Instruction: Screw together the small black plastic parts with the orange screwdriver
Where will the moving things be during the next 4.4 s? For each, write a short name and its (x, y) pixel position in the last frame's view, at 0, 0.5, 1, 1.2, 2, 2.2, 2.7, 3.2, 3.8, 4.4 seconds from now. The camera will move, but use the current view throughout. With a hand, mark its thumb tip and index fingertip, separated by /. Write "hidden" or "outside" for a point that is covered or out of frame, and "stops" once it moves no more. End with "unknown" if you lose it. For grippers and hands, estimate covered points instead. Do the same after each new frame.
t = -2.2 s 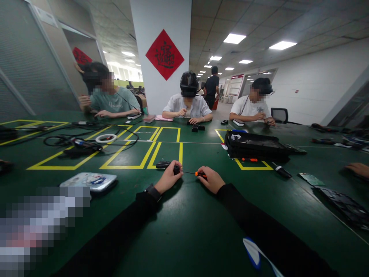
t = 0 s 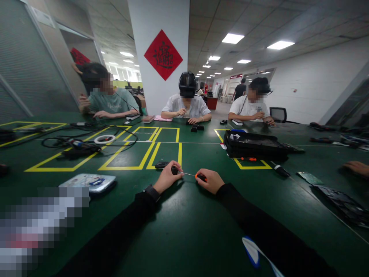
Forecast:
small black plastic part: (175, 170) (174, 169) (180, 172) (187, 172) (231, 168) (242, 170) (272, 173) (279, 177) (273, 174) (278, 176)
left hand: (183, 175)/(181, 168) (180, 173)/(179, 168) (182, 176)/(183, 162) (191, 176)/(190, 161) (179, 172)/(180, 170) (182, 175)/(184, 173) (182, 177)/(181, 175) (182, 176)/(179, 177) (181, 177)/(177, 178) (183, 169)/(181, 168)
right hand: (198, 179)/(198, 177) (198, 179)/(198, 177) (192, 184)/(189, 171) (190, 185)/(188, 167) (224, 169)/(230, 166) (236, 170)/(240, 169) (264, 173)/(268, 168) (234, 171)/(233, 168) (275, 177)/(272, 170) (266, 165)/(266, 158)

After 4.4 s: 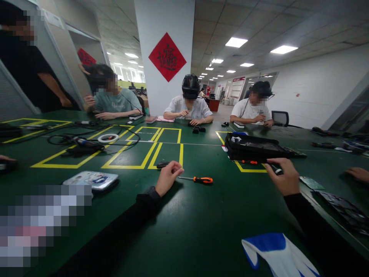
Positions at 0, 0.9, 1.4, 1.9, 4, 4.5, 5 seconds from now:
small black plastic part: (278, 179) (289, 185) (289, 185) (289, 185) (286, 183) stops
small black plastic part: (163, 165) (163, 165) (163, 165) (163, 165) (165, 165) (169, 176) (170, 178)
left hand: (184, 170)/(182, 168) (191, 175)/(191, 174) (192, 173)/(191, 172) (191, 183)/(193, 170) (169, 165)/(168, 157) (173, 178)/(175, 172) (174, 180)/(177, 174)
right hand: (266, 168)/(267, 161) (193, 177)/(191, 170) (194, 176)/(193, 176) (255, 172)/(254, 170) (293, 184)/(296, 186) (294, 180)/(299, 183) (290, 181)/(293, 183)

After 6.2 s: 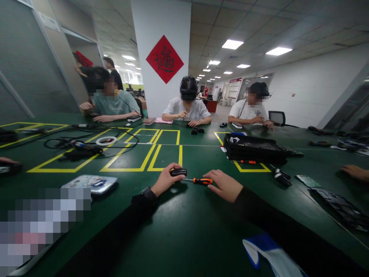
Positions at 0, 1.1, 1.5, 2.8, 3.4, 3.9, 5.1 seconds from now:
left hand: (184, 176)/(182, 169) (186, 181)/(185, 176) (183, 183)/(183, 179) (186, 176)/(184, 174) stops
right hand: (208, 187)/(204, 179) (202, 188)/(202, 185) (202, 189)/(202, 186) (202, 183)/(198, 181) (203, 182)/(199, 180) (202, 187)/(199, 182) (202, 186)/(201, 182)

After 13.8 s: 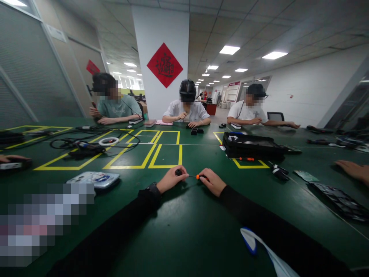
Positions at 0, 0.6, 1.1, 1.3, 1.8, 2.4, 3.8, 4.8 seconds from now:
left hand: (189, 175)/(186, 175) (188, 177)/(183, 173) (187, 173)/(185, 173) (184, 168)/(182, 170) (185, 171)/(182, 171) (186, 175)/(184, 172) stops

